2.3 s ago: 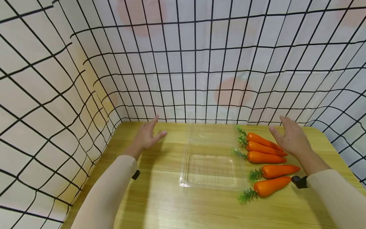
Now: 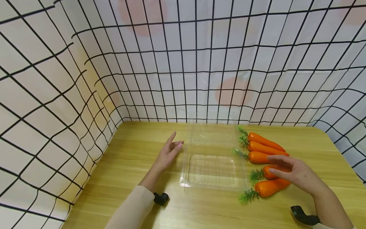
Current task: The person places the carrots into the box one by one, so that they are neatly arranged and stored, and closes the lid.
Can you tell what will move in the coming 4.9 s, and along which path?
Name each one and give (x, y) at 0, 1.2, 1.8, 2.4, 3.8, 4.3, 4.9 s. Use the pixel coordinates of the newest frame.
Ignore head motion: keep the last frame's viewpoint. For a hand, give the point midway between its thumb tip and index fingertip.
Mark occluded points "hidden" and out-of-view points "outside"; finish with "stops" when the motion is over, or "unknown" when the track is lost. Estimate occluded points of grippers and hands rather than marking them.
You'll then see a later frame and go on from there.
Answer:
orange toy carrot: (271, 187) (270, 187) (272, 187) (283, 178) (260, 166) (245, 170) (224, 173)
left hand: (182, 137) (190, 145) stops
right hand: (270, 164) (264, 185) (267, 185) (277, 172) (257, 162) (243, 169) (223, 171)

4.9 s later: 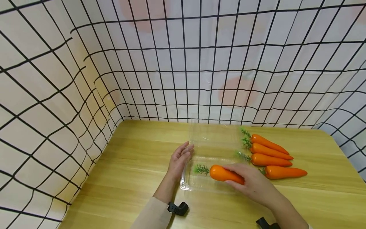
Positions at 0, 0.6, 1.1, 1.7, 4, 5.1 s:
orange toy carrot: (226, 176) (217, 179) (215, 180) (215, 183) (218, 186) (218, 186)
orange toy carrot: (283, 172) (283, 172) (283, 172) (283, 172) (281, 174) (274, 159)
right hand: (226, 174) (215, 177) (213, 178) (215, 180) (276, 172) (271, 157)

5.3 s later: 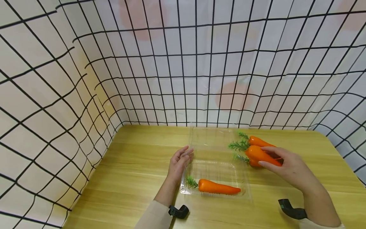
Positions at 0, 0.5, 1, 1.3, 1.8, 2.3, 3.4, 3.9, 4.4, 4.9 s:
orange toy carrot: (264, 157) (243, 158) (230, 165) (224, 169) (221, 172) (217, 176) stops
right hand: (261, 156) (242, 156) (230, 164) (224, 169) (219, 172) (216, 175) (218, 175) (236, 160) (252, 153) (263, 151)

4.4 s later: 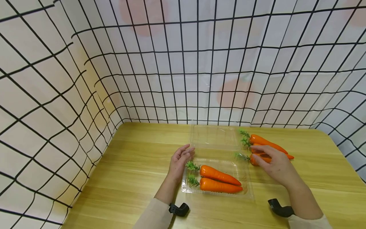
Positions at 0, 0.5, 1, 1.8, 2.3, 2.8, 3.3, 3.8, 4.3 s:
orange toy carrot: (264, 160) (264, 160) (266, 160) (265, 159) (268, 153) (269, 149) (269, 148) (261, 149) (254, 150)
right hand: (253, 151) (264, 149) (265, 155) (264, 159) (268, 153) (271, 148) (269, 147) (262, 149) (256, 152)

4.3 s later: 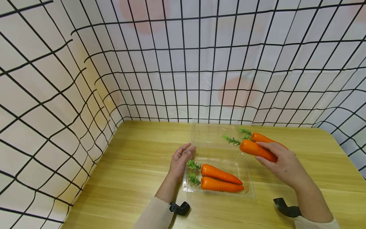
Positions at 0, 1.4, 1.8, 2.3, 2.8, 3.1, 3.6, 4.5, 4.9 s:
orange toy carrot: (258, 151) (239, 159) (235, 162) (229, 164) (224, 166) (224, 165) (223, 164) stops
right hand: (258, 151) (240, 158) (235, 161) (231, 164) (227, 166) (228, 166) (228, 166) (230, 165) (232, 163)

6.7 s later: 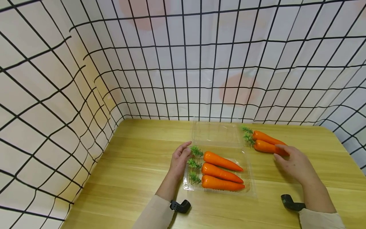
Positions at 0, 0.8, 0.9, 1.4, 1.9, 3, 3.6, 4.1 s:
orange toy carrot: (272, 148) (270, 152) (269, 153) (267, 154) (265, 144) (247, 148) (243, 152) (234, 156)
right hand: (275, 150) (273, 152) (273, 154) (271, 156) (269, 148) (253, 153) (249, 155) (240, 159)

